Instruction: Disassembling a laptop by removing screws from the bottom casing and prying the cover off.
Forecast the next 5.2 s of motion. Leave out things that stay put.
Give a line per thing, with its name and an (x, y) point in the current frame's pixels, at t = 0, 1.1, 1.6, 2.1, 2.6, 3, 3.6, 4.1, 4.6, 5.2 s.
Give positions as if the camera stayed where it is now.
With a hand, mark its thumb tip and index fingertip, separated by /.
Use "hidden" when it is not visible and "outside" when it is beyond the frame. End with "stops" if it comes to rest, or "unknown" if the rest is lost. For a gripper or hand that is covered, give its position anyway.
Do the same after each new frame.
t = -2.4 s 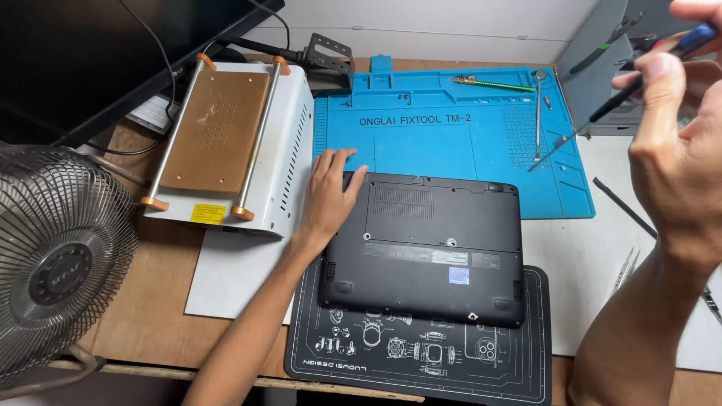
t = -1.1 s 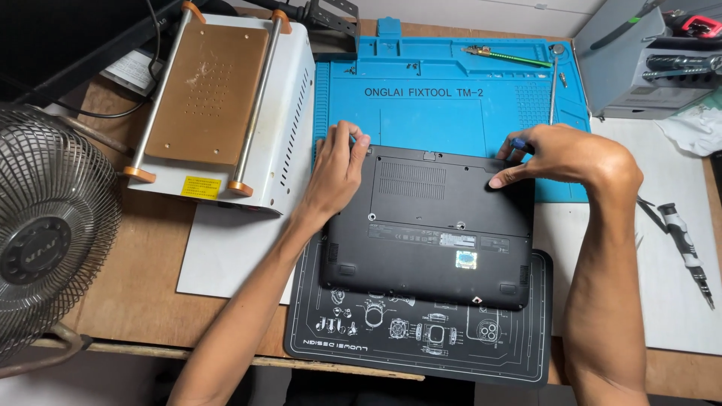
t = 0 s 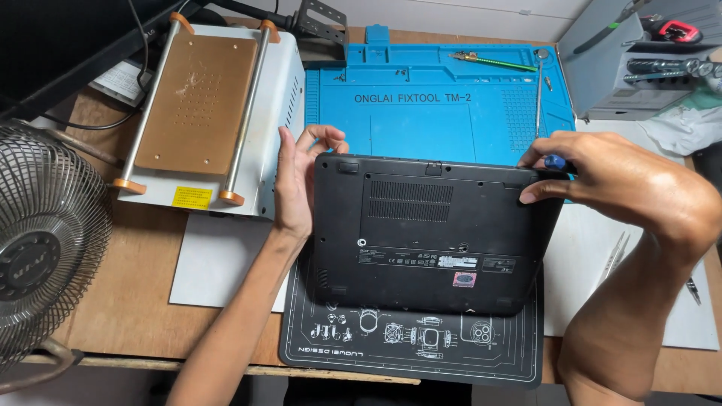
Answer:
black laptop: (429, 233) (434, 238) (441, 211) (445, 205) (422, 196) stops
black precision screwdriver with blue cap: (547, 164) (556, 159) (581, 145) (613, 128) (655, 105) (593, 91) (577, 87) (564, 88) (549, 91) (563, 79)
left hand: (282, 129)/(339, 141) (519, 193)/(495, 200) (396, 141)/(394, 158) (384, 238)/(386, 240) (383, 248)/(384, 249) (368, 265)/(368, 259) (350, 290)/(370, 274) (347, 295)/(375, 273) (494, 181)/(505, 166) (551, 88)/(556, 99)
right hand: (522, 197)/(530, 182) (532, 192)/(526, 176) (712, 61)/outside unknown

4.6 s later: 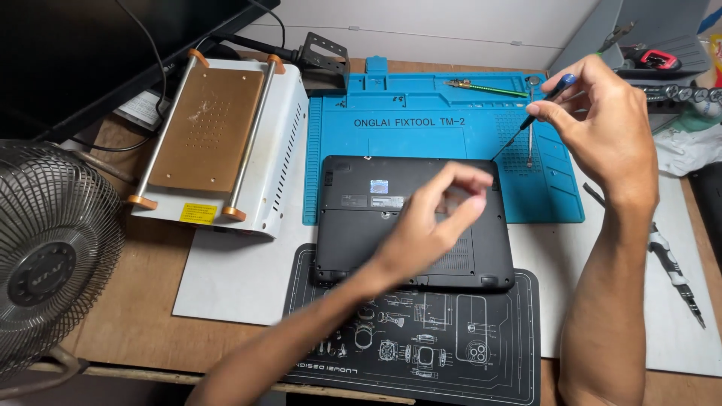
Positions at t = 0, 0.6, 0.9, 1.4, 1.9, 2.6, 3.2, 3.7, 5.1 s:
black precision screwdriver with blue cap: (530, 120) (544, 108) (548, 117) (542, 111) (541, 113) (539, 117) (541, 117) (536, 117) (591, 93)
left hand: (476, 202)/(487, 188) (535, 116)/(541, 126) (540, 125)/(559, 123) (540, 125)/(525, 122) (551, 125)/(545, 121) (553, 136)/(542, 121) (547, 132)/(525, 130) (549, 134)/(518, 129) (429, 116)/(433, 116)
right hand: (527, 107)/(549, 96) (546, 90)/(556, 87) (555, 94)/(568, 92) (555, 96)/(575, 79) (551, 103)/(560, 86) (551, 105)/(553, 76) (543, 105)/(548, 91) (539, 108)/(556, 102) (625, 65)/(645, 49)

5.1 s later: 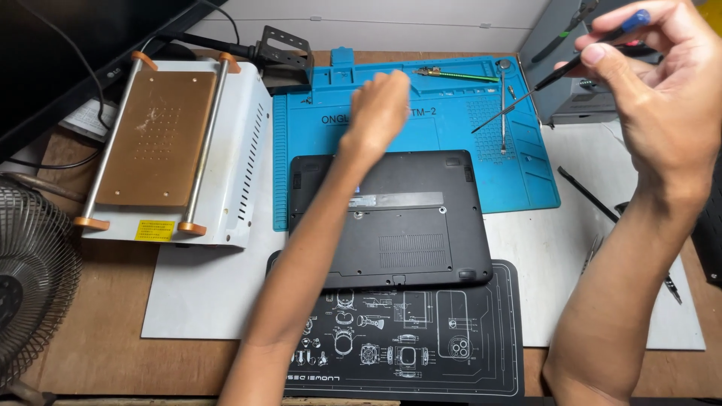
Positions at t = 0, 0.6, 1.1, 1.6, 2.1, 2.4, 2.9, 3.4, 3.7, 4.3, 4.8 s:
black precision screwdriver with blue cap: (553, 77) (518, 116) (506, 152) (520, 177) (517, 180) (520, 182) (523, 179) (521, 176) (517, 173) (508, 165) (547, 131)
tiny black screw: hidden hidden (476, 209) hidden hidden hidden hidden hidden hidden hidden (473, 184)
left hand: (397, 107)/(401, 108) (377, 102)/(358, 103) (500, 165)/(497, 159) (515, 188)/(526, 191) (513, 194)/(524, 199) (528, 208)/(502, 184) (533, 194)/(525, 191) (533, 202)/(515, 181) (523, 193)/(524, 188) (497, 215)/(488, 182) (473, 191)/(464, 191)
right hand: (584, 44)/(604, 26) (526, 90)/(538, 80) (509, 136)/(513, 124) (535, 175)/(549, 161) (538, 183)/(538, 176) (541, 191)/(525, 186) (553, 185)/(540, 176) (545, 187)/(532, 181) (546, 173)/(530, 167) (526, 161)/(506, 152) (568, 120)/(570, 100)

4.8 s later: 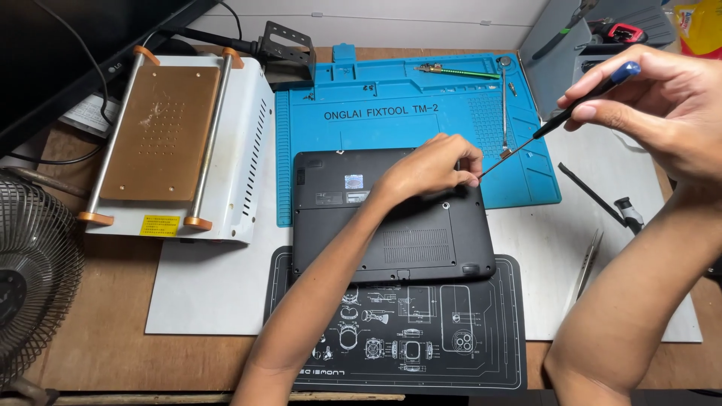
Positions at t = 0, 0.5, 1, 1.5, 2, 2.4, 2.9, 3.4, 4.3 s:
black precision screwdriver with blue cap: (553, 123) (555, 105) (475, 112) (441, 109) (429, 109) (433, 106) stops
left hand: (477, 185)/(468, 185) (353, 89)/(355, 99) (407, 119)/(397, 101) (437, 115)/(451, 108) (442, 121)/(448, 114) (454, 123)/(440, 103) (451, 122)/(446, 102) (455, 118)/(448, 116) (447, 130)/(426, 115)
right hand: (574, 112)/(576, 92) (572, 89)/(581, 71) (485, 97)/(491, 93) (445, 95)/(451, 95) (430, 95)/(445, 92) (431, 87)/(438, 74) (440, 87)/(443, 56) (446, 80)/(448, 60) (439, 85)/(444, 76)

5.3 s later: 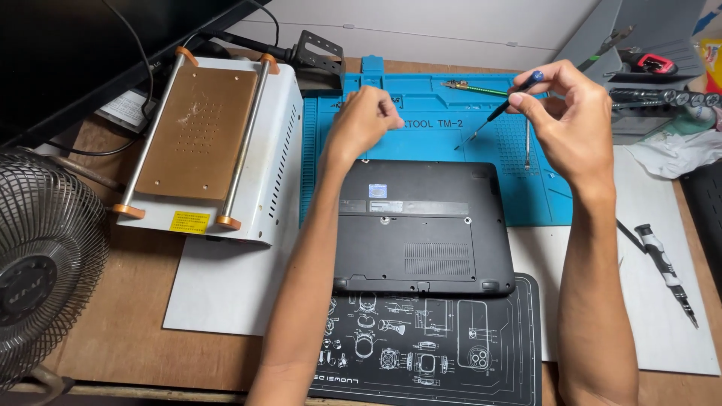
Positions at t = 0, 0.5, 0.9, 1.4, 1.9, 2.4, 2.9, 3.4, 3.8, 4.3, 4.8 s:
black precision screwdriver with blue cap: (499, 111) (498, 113) (501, 115) (515, 128) (506, 168) (506, 185) (471, 165) (406, 188) (398, 193) stops
left hand: (397, 119)/(391, 129) (385, 100)/(374, 111) (411, 112)/(393, 119) (466, 137)/(464, 136) (476, 174)/(481, 176) (479, 185)/(490, 186) (430, 141)/(446, 136) (405, 143)/(415, 145) (401, 174)/(409, 179) (403, 203)/(398, 196) (402, 186)/(408, 193)
right hand: (514, 96)/(525, 92) (513, 95)/(522, 94) (512, 97)/(519, 94) (515, 114)/(525, 113) (514, 154)/(514, 145) (517, 182)/(526, 172) (490, 156)/(487, 145) (416, 182)/(414, 174) (398, 192)/(409, 179) (403, 186)/(394, 175) (408, 185)/(401, 165)

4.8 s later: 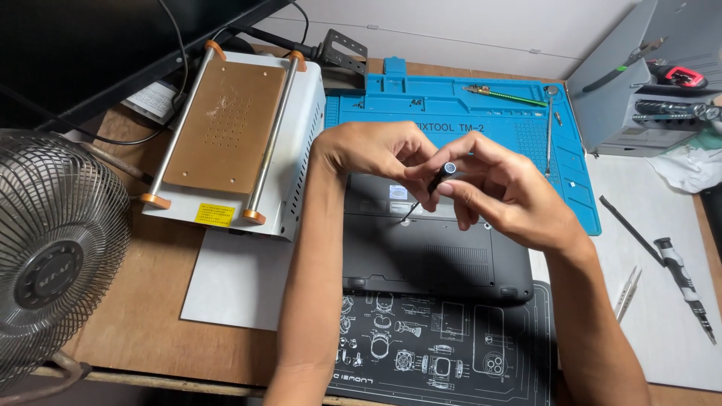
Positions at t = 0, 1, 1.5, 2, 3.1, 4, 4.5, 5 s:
black precision screwdriver with blue cap: (429, 192) (432, 187) (431, 187) (508, 141) (600, 119) (408, 126) (407, 109) (390, 117)
left hand: (434, 188)/(437, 195) (440, 211)/(423, 192) (435, 215)/(434, 195) (421, 192)/(425, 190) (412, 105)/(411, 110) (374, 144)/(379, 125) (392, 141)/(400, 133) (393, 126)/(389, 134)
right hand: (442, 187)/(435, 167) (429, 188)/(428, 180) (430, 184)/(423, 173) (527, 132)/(550, 120) (609, 99)/(642, 85) (410, 104)/(423, 102) (419, 85)/(428, 75) (390, 101)/(403, 92)

